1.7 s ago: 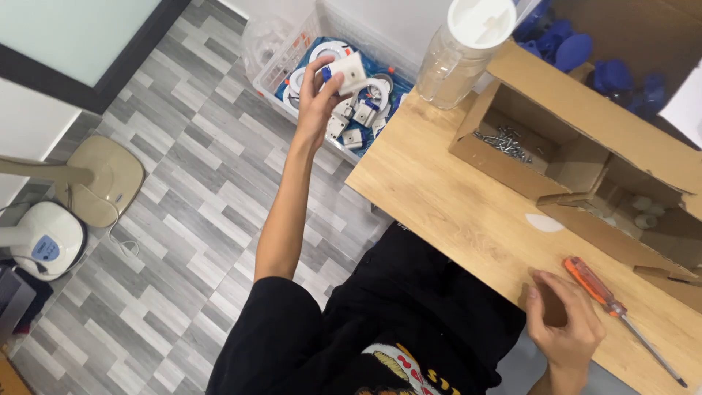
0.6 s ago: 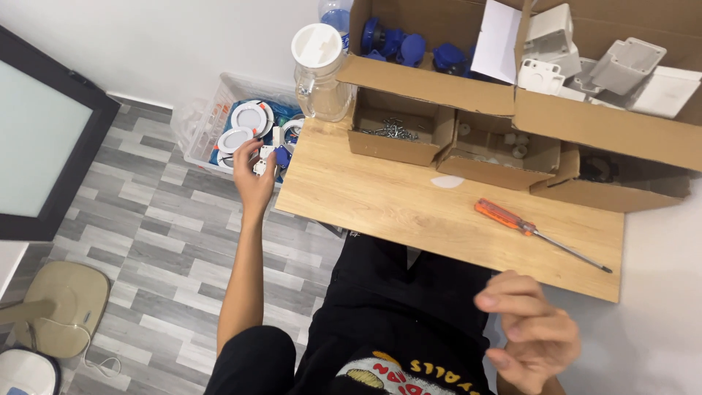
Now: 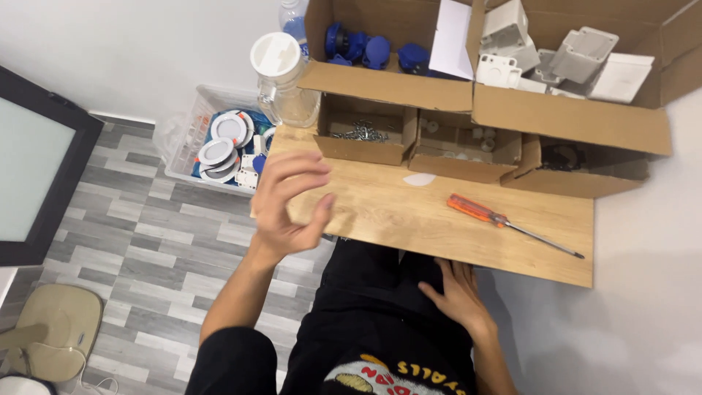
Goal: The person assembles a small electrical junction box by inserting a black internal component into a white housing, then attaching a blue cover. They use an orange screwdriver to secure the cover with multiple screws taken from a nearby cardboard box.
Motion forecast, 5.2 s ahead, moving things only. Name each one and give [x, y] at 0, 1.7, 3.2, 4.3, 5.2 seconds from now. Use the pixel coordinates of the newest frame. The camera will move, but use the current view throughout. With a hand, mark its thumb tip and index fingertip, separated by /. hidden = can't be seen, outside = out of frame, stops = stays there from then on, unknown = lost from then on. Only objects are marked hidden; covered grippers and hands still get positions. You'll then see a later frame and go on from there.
black gasket: hidden hidden hidden [527, 228] [428, 253]
right hand: [422, 285]/[436, 257] [505, 287]/[490, 262] [585, 169]/[573, 170] [556, 232]/[557, 233] [437, 242]/[450, 237]

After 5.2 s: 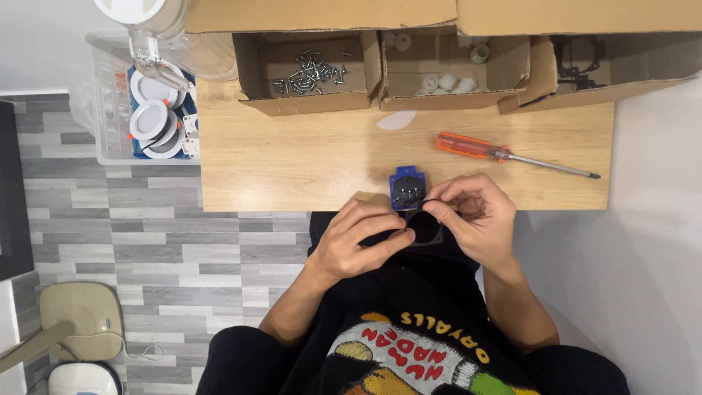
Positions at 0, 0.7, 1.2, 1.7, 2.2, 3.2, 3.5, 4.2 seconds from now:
black gasket: [420, 227] [413, 188] stops
left hand: [407, 226]/[414, 238] [404, 200]/[410, 201] [401, 195]/[407, 197] [399, 195]/[407, 196] [399, 196]/[406, 198] [393, 199]/[401, 201] [396, 208]/[399, 206] [417, 203]/[406, 164]
right hand: [430, 206]/[444, 197] [429, 200]/[430, 195] [427, 193]/[424, 194] [425, 192]/[424, 194] [423, 189]/[422, 190] [423, 198]/[421, 199] [424, 201]/[420, 200] [426, 174]/[422, 171]

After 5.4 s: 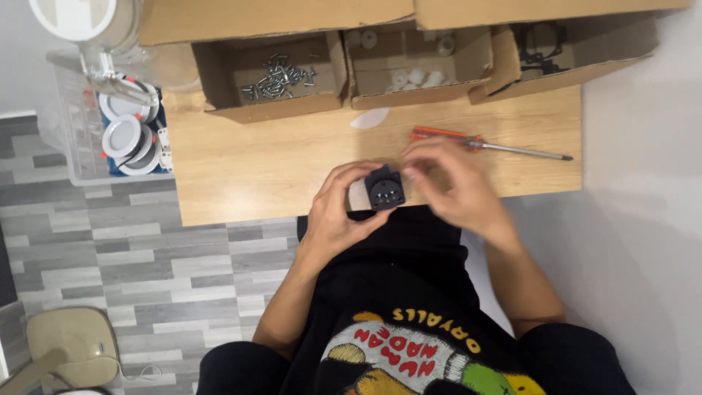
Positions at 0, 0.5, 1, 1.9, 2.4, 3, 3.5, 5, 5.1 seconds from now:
blue socket cover with black insert: [384, 190] [383, 190] [382, 188] [327, 182] [295, 167] [379, 180] stops
black gasket: [384, 190] [384, 190] [383, 188] [328, 182] [295, 167] hidden hidden hidden hidden
white housing: hidden hidden hidden [439, 90] [382, 178] [387, 183] [385, 181] [379, 186] [378, 186]
left hand: [397, 203]/[373, 167] [391, 204]/[367, 169] [390, 206]/[368, 167] [343, 207]/[309, 158] [310, 198]/[272, 146] [390, 200]/[389, 177] [392, 200]/[392, 176] [395, 208]/[394, 179] [394, 207]/[395, 178]

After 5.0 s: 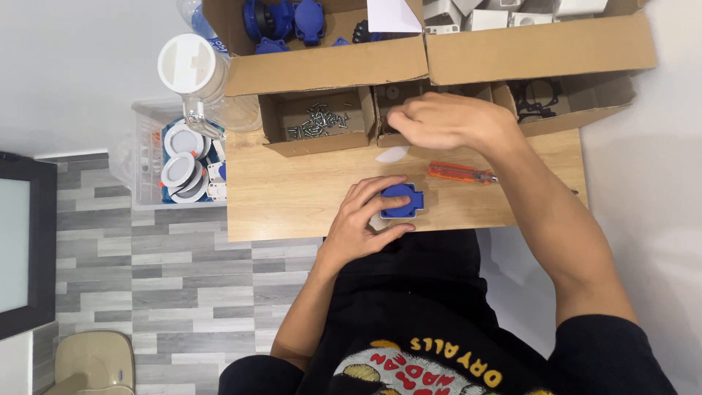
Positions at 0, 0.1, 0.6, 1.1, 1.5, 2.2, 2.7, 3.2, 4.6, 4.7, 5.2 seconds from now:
blue socket cover with black insert: [400, 201] [400, 201] [401, 200] [399, 201] [395, 203] [393, 207] [394, 213] [397, 216] [395, 199] stops
small white grommet: hidden hidden hidden [433, 171] [450, 203] [423, 207] [420, 213] hidden hidden hidden hidden
orange screwdriver: [487, 178] [487, 178] [487, 178] [487, 178] [487, 178] [487, 178] [487, 178] [487, 178] [521, 161] [455, 137] [389, 106]
left hand: [414, 226]/[412, 199] [413, 226]/[413, 199] [413, 226]/[413, 199] [410, 220]/[399, 187] [405, 220]/[389, 179] [407, 224]/[388, 183] [406, 226]/[387, 192] [407, 224]/[390, 197] [393, 214]/[388, 179] [393, 212]/[390, 177] [399, 215]/[392, 174]
right hand: [394, 118]/[403, 139] [389, 120]/[407, 142] [386, 111]/[417, 139] [428, 180]/[426, 164] [443, 213]/[455, 189] [422, 212]/[420, 198] [419, 215]/[420, 206] [426, 204]/[422, 199] [550, 168]/[528, 156] [475, 145]/[476, 122] [411, 117]/[411, 89]

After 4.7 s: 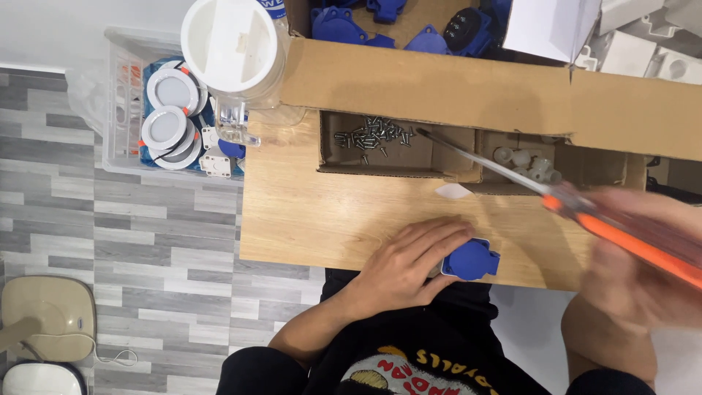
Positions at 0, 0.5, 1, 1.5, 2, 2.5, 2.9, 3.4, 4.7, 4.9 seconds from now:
blue socket cover with black insert: [471, 260] [473, 257] [476, 272] [476, 272] [476, 272] [476, 272] [477, 279] [472, 285] stops
white housing: [466, 261] [468, 258] [467, 264] [467, 264] [467, 264] [467, 264] [468, 273] [462, 279] stops
orange screwdriver: [559, 200] [511, 161] [646, 288] [635, 366] [629, 378] outside [666, 386] [617, 362] [615, 379] [612, 369]
small metal screw: hidden hidden [478, 223] [472, 323] [466, 341] outside outside outside outside outside
left hand: [465, 275]/[469, 232] [469, 278]/[472, 230] [440, 276]/[442, 233] [465, 301]/[468, 290] [453, 308]/[458, 308] [489, 355]/[496, 331] [473, 295]/[491, 284] [479, 303]/[486, 281] [477, 316]/[484, 287] [476, 314]/[484, 286]
right hand: [606, 235]/[611, 204] [537, 184]/[611, 192] outside outside outside outside outside [660, 364]/outside [598, 376]/outside [567, 338]/[698, 339]

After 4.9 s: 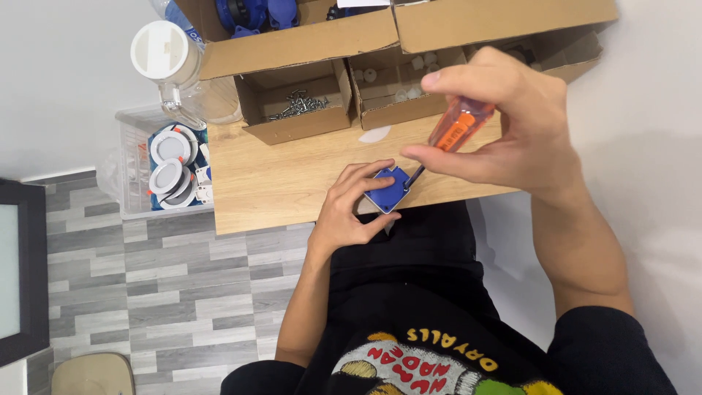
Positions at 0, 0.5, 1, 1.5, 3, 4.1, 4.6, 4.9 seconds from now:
orange screwdriver: [431, 156] [436, 161] [431, 156] [438, 163] [430, 164] [429, 163] [427, 168] [423, 169]
left hand: [402, 214]/[393, 181] [403, 213]/[394, 181] [402, 214]/[394, 182] [401, 213]/[394, 183] [401, 215]/[394, 183] [390, 201]/[392, 175] stops
right hand: [398, 148]/[431, 85] [460, 154]/[434, 95] [399, 157]/[424, 93] [468, 151]/[436, 98] [396, 164]/[419, 109] [389, 161]/[410, 116] [446, 163]/[410, 111] [423, 175]/[414, 122]

